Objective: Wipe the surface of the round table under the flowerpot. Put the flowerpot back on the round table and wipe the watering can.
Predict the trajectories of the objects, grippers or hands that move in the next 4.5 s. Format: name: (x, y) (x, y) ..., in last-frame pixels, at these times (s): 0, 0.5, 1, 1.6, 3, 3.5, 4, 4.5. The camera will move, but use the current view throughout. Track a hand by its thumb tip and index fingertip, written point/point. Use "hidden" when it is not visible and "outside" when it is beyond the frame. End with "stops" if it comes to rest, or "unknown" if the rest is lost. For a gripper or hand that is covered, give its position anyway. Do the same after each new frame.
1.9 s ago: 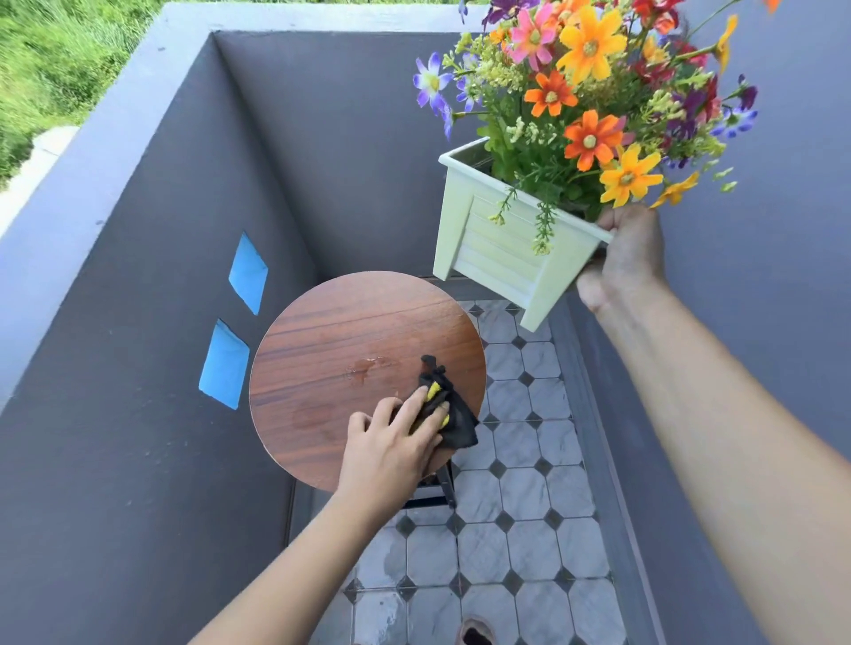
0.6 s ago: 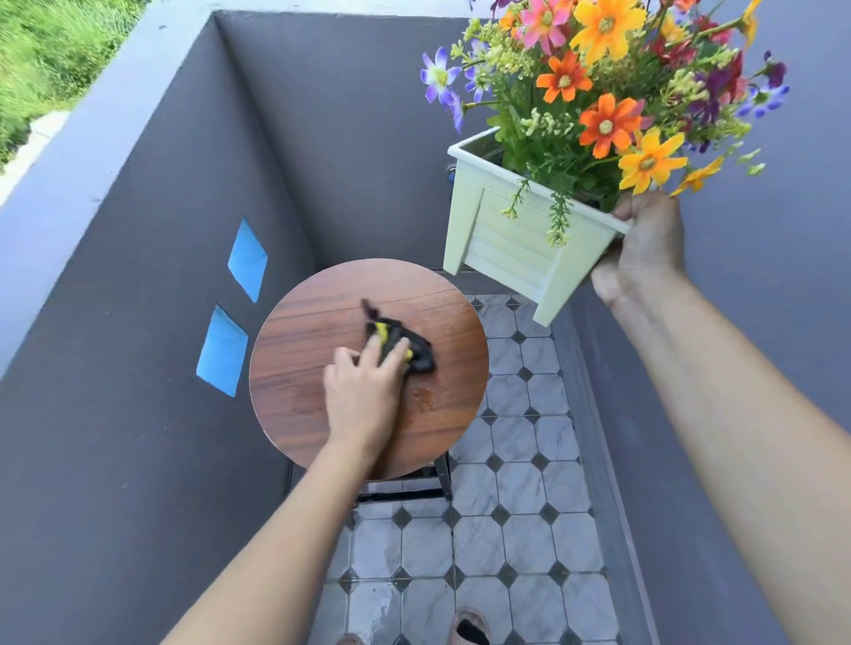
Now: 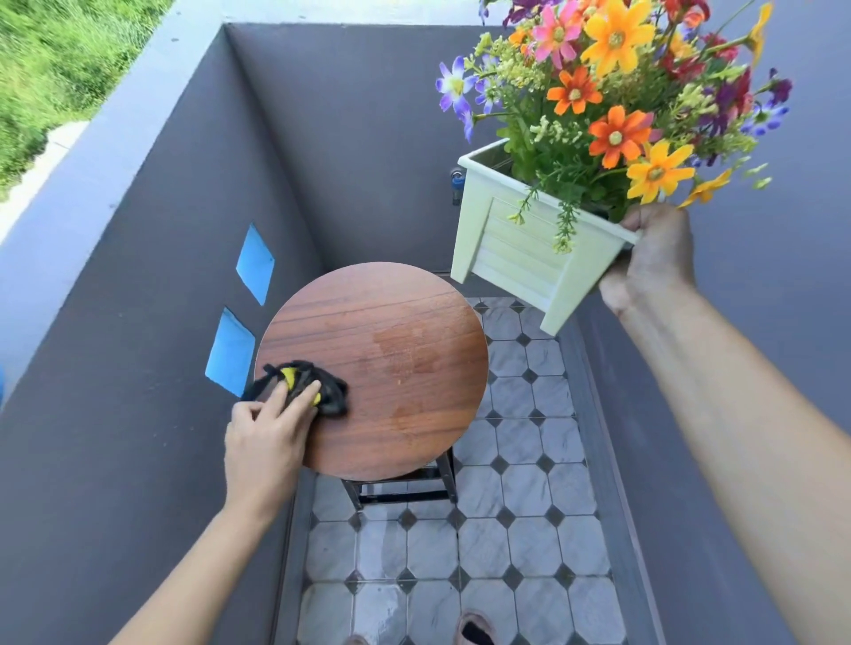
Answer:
white flowerpot with colorful flowers: (564, 184) (591, 175) (580, 189) (549, 172) (534, 171) (357, 213) (258, 257) (324, 295)
black and yellow cloth: (303, 387) (476, 370) (381, 256) (293, 384) (207, 316) (126, 268) (145, 337) (230, 354)
left hand: (316, 414)/(316, 392) (472, 399)/(479, 375) (380, 271)/(372, 253) (298, 415)/(300, 390) (190, 306)/(195, 316) (146, 264)/(175, 249) (182, 246)/(163, 300) (253, 294)/(229, 318)
right hand: (619, 234)/(651, 232) (644, 225)/(677, 219) (631, 230)/(656, 220) (611, 210)/(640, 202) (590, 207)/(620, 201) (454, 209)/(439, 232) (364, 234)/(355, 281) (407, 261)/(377, 289)

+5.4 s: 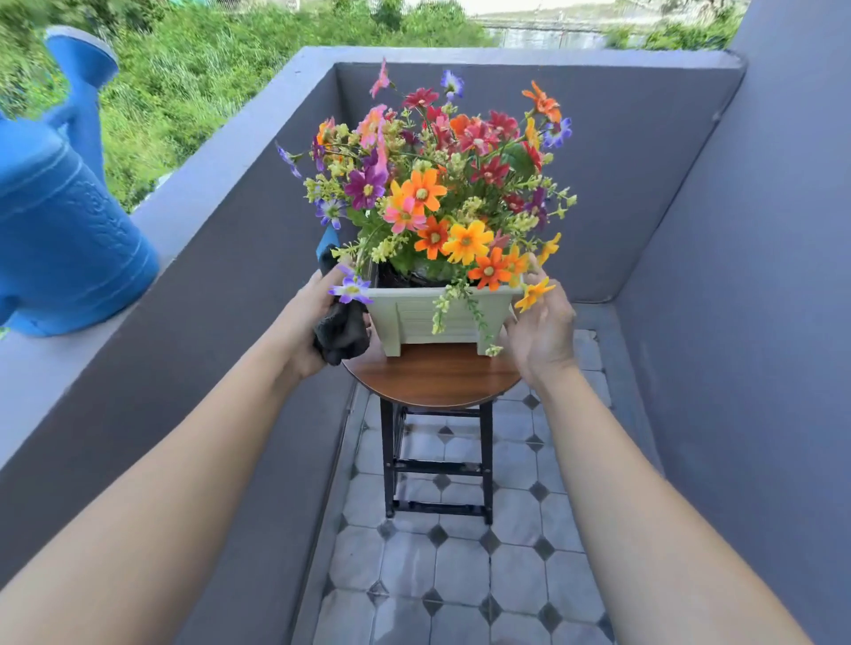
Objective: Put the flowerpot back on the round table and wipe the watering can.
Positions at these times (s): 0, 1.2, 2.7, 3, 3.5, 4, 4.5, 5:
black and yellow cloth: (340, 328) (97, 295) outside outside outside outside outside outside
blue watering can: (56, 233) (56, 233) (56, 233) (56, 233) (56, 233) (26, 249) (11, 196) outside
left hand: (349, 286)/(345, 300) (41, 215)/(128, 228) outside outside outside outside outside outside
right hand: (517, 283)/(510, 256) (41, 258)/(145, 267) outside outside/(53, 112) outside outside/(71, 116) outside/(60, 80) outside

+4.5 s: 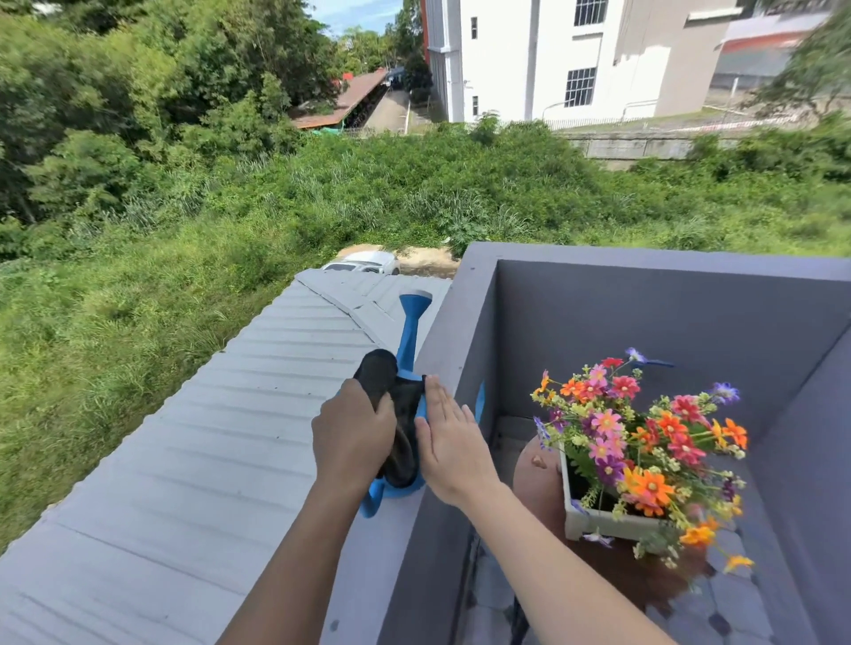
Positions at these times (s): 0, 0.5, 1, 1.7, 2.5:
black and yellow cloth: (395, 415) (642, 299) outside outside outside
blue watering can: (399, 439) (640, 330) outside outside outside
left hand: (380, 387)/(361, 397) (660, 261)/(628, 273) outside outside (703, 640)/(671, 617)
right hand: (418, 415)/(429, 375) (702, 305)/(710, 255) outside outside/(762, 644) outside

